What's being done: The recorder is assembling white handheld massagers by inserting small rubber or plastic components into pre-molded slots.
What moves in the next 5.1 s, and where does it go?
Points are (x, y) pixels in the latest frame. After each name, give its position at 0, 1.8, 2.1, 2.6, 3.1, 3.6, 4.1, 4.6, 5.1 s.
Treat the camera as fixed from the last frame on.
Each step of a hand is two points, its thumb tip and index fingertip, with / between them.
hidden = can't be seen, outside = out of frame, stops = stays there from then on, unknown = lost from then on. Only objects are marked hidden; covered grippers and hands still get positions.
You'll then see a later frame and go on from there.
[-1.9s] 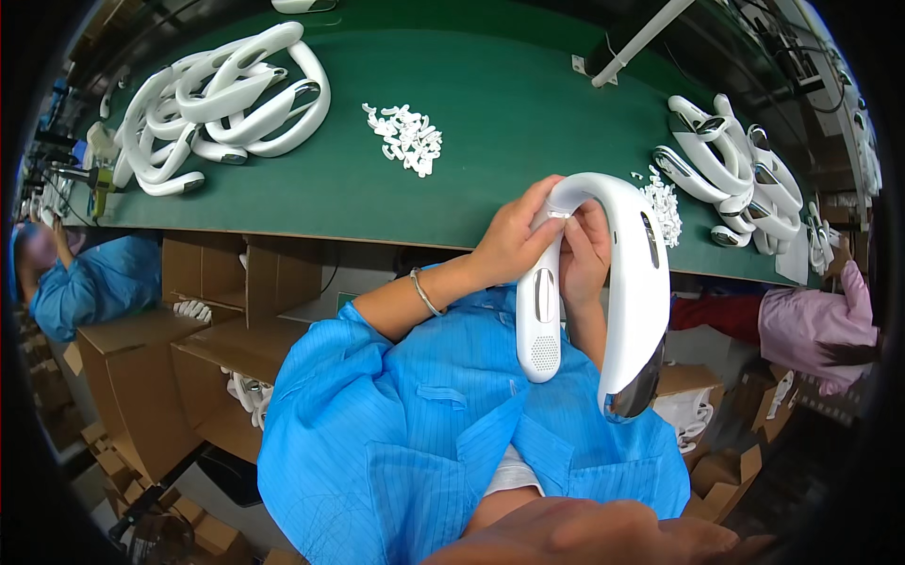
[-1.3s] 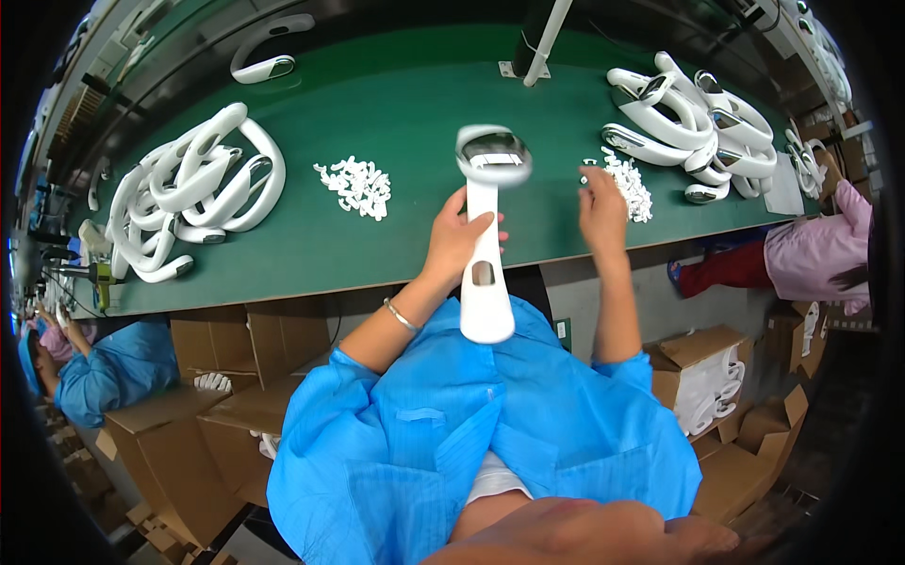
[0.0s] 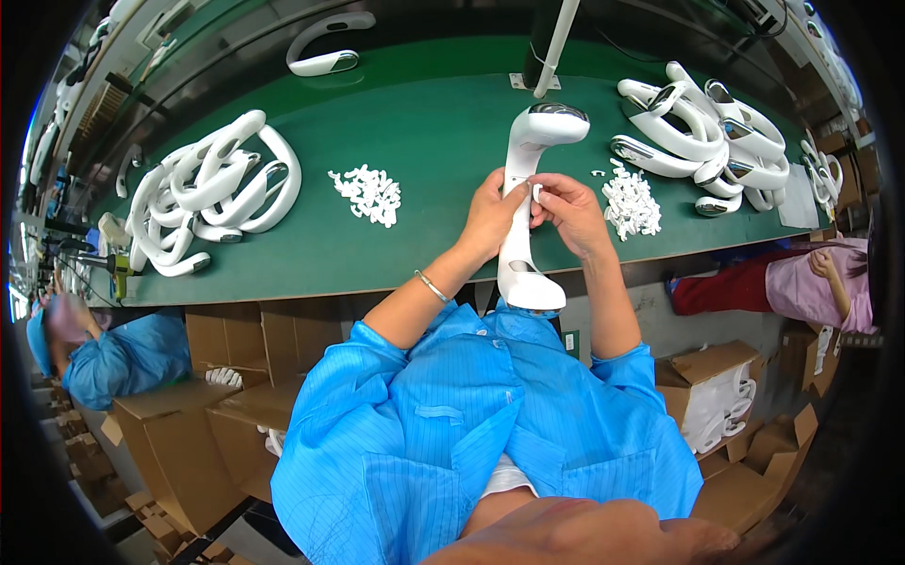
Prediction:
white U-shaped massager: (520, 191) (540, 193) (550, 199) (566, 209) (569, 210) (581, 219) (559, 192) (662, 183) (776, 172)
white U-shaped massager: (300, 45) (300, 45) (300, 45) (300, 45) (300, 45) (300, 45) (300, 45) (300, 45) (473, 15)
left hand: (528, 185)/(530, 175) (530, 212)/(528, 181) (540, 219)/(543, 189) (553, 233)/(555, 203) (556, 239)/(556, 206) (563, 243)/(566, 208) (555, 206)/(565, 201) (602, 140)/(596, 113) (465, 23)/(444, 23)
right hand: (540, 198)/(532, 188) (544, 219)/(546, 198) (551, 221)/(552, 198) (571, 228)/(571, 198) (564, 230)/(569, 194) (569, 236)/(577, 203) (572, 211)/(566, 189) (674, 204)/(662, 194) (783, 193)/(778, 192)

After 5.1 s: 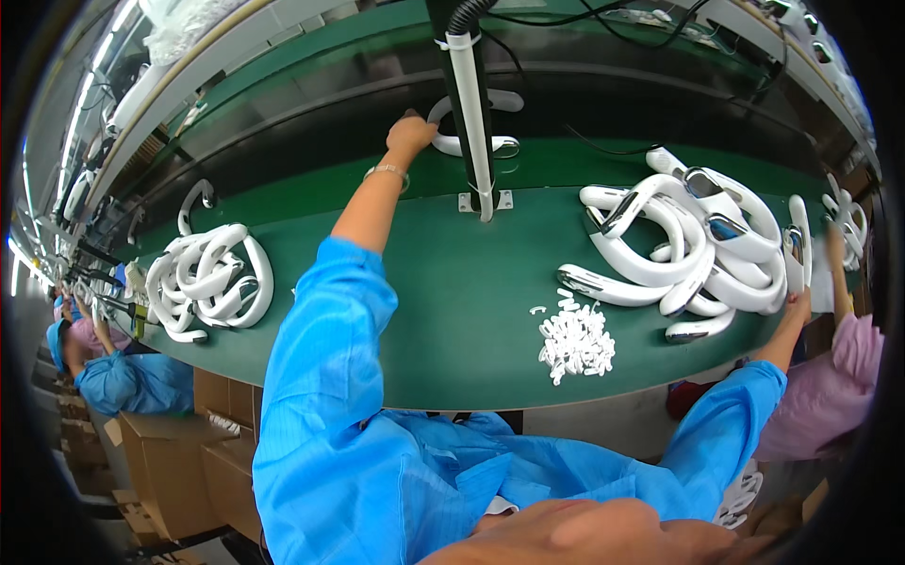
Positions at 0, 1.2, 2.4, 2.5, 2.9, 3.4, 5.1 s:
white U-shaped massager: (436, 120) (365, 290) (317, 362) (320, 361) (324, 342) (302, 330) (308, 321)
small white plug: hidden (469, 290) (420, 322) hidden hidden hidden hidden
left hand: (436, 125)/(419, 125) (426, 294)/(431, 275) (429, 325)/(443, 305) (426, 322)/(444, 306) (419, 320)/(435, 308) (360, 360)/(376, 345) (384, 315)/(391, 297)
right hand: (805, 278)/(799, 278) (478, 295)/(474, 286) (430, 326)/(424, 321) (433, 329)/(427, 318) (471, 320)/(466, 302) (381, 289)/(376, 276) (395, 317)/(398, 296)

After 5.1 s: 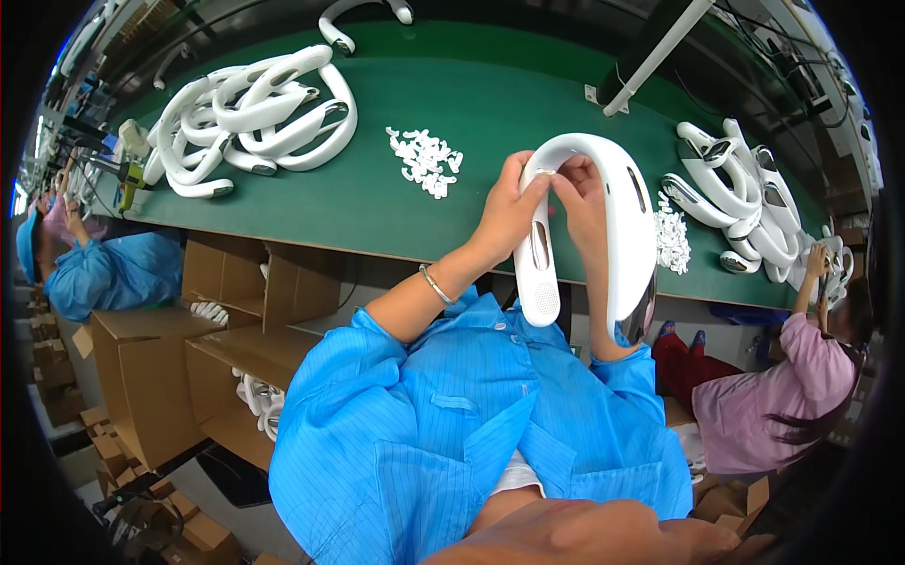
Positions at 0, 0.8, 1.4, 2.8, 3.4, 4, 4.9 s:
white U-shaped massager: (577, 147) (673, 163) (791, 245) hidden hidden hidden hidden
white U-shaped massager: (339, 8) (339, 8) (360, 14) (500, 111) (525, 179) (562, 184) (558, 189)
small white plug: hidden hidden hidden hidden (647, 195) (622, 181) (609, 201)
left hand: (546, 176)/(540, 161) (666, 200)/(659, 172) (434, 21)/(424, 15) (515, 91)/(518, 95) (566, 179)/(560, 177) (588, 201)/(585, 182) (578, 198)/(579, 173)
right hand: (555, 181)/(558, 160) (663, 237)/(661, 219) (796, 268)/(793, 266) (659, 190)/(662, 191) (651, 199)/(652, 193) (634, 190)/(629, 179) (608, 203)/(605, 190)

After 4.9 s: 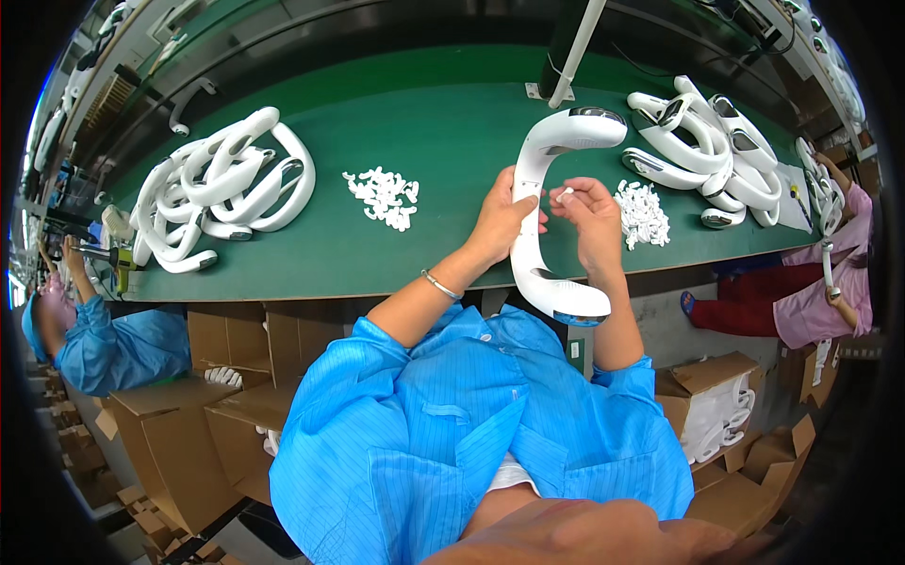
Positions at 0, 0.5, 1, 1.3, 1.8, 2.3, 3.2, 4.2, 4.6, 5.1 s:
white U-shaped massager: (527, 191) (533, 192) (533, 185) (500, 176) (365, 185) (454, 130) (488, 135) (517, 155) (526, 166) (637, 120)
small white plug: hidden hidden hidden hidden (425, 190) (477, 201) (507, 193) hidden hidden hidden
left hand: (536, 198)/(532, 174) (540, 201)/(541, 175) (527, 199)/(533, 179) (497, 193)/(497, 177) (387, 218)/(392, 208) (453, 186)/(462, 175) (493, 195)/(492, 181) (500, 207)/(497, 187) (507, 204)/(510, 190) (588, 174)/(584, 147)
right hand: (565, 196)/(560, 184) (542, 197)/(544, 189) (546, 204)/(546, 183) (515, 179)/(511, 166) (435, 187)/(431, 185) (493, 201)/(480, 200) (513, 198)/(513, 194) (511, 206)/(513, 198) (526, 209)/(525, 198) (652, 207)/(651, 181)

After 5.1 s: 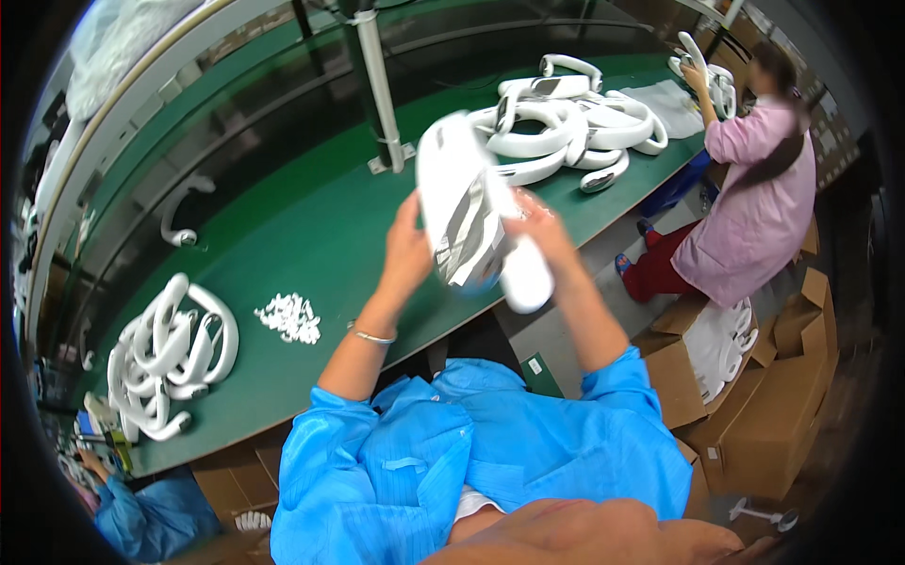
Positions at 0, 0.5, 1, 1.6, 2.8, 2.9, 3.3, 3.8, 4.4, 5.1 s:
white U-shaped massager: (455, 148) (658, 98) hidden hidden hidden hidden hidden hidden hidden hidden
white U-shaped massager: (172, 205) (172, 205) (172, 211) (215, 192) (374, 247) (374, 247) (385, 255) (386, 252) (387, 265) (277, 322)
small white plug: hidden hidden hidden hidden (362, 244) (363, 245) (376, 256) (375, 277) hidden hidden
left hand: (435, 223)/(424, 199) (302, 219)/(300, 218) (174, 224)/(162, 222) (219, 208)/(222, 213) (370, 273)/(374, 271) (372, 274)/(375, 273) (387, 286)/(371, 256) (374, 281)/(359, 254) (364, 286)/(362, 265) (284, 351)/(290, 342)
right hand: (505, 218)/(500, 192) (675, 114)/(668, 119) (675, 118)/(675, 117) (493, 220)/(488, 214) (371, 243)/(366, 236) (370, 245)/(367, 238) (382, 259)/(379, 245) (387, 272)/(380, 265) (386, 283)/(380, 266) (324, 322)/(318, 317)

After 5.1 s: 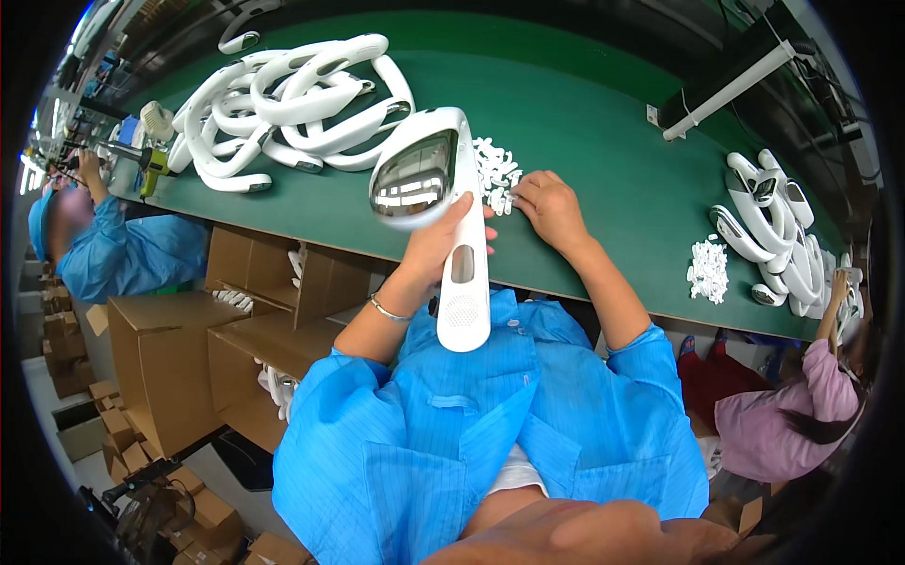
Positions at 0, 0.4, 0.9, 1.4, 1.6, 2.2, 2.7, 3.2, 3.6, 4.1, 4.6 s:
white U-shaped massager: (455, 155) (506, 136) (604, 153) (604, 153) (614, 158) (636, 184) (633, 196) (641, 217) (638, 164) (838, 262) hidden
white U-shaped massager: (231, 28) (231, 28) (231, 28) (231, 28) (231, 28) (231, 28) (231, 28) (231, 28) (231, 28) (231, 28) outside
small white plug: (513, 196) (562, 187) (576, 200) (589, 213) (594, 219) (601, 223) hidden hidden hidden hidden hidden
left hand: (470, 198)/(475, 192) (515, 190)/(514, 167) (584, 205)/(587, 194) (590, 219)/(592, 206) (591, 217)/(596, 205) (594, 220)/(602, 206) (599, 224)/(602, 210) (615, 237)/(619, 219) (645, 219)/(654, 206) (597, 133)/(592, 120) outside
right hand: (519, 200)/(517, 190) (568, 190)/(565, 190) (592, 224)/(593, 215) (614, 225)/(614, 221) (606, 225)/(601, 216) (605, 223)/(614, 214) (609, 234)/(616, 213) (624, 245)/(635, 222) (641, 258)/(628, 234) (830, 290)/(825, 285) (798, 313)/(794, 316)

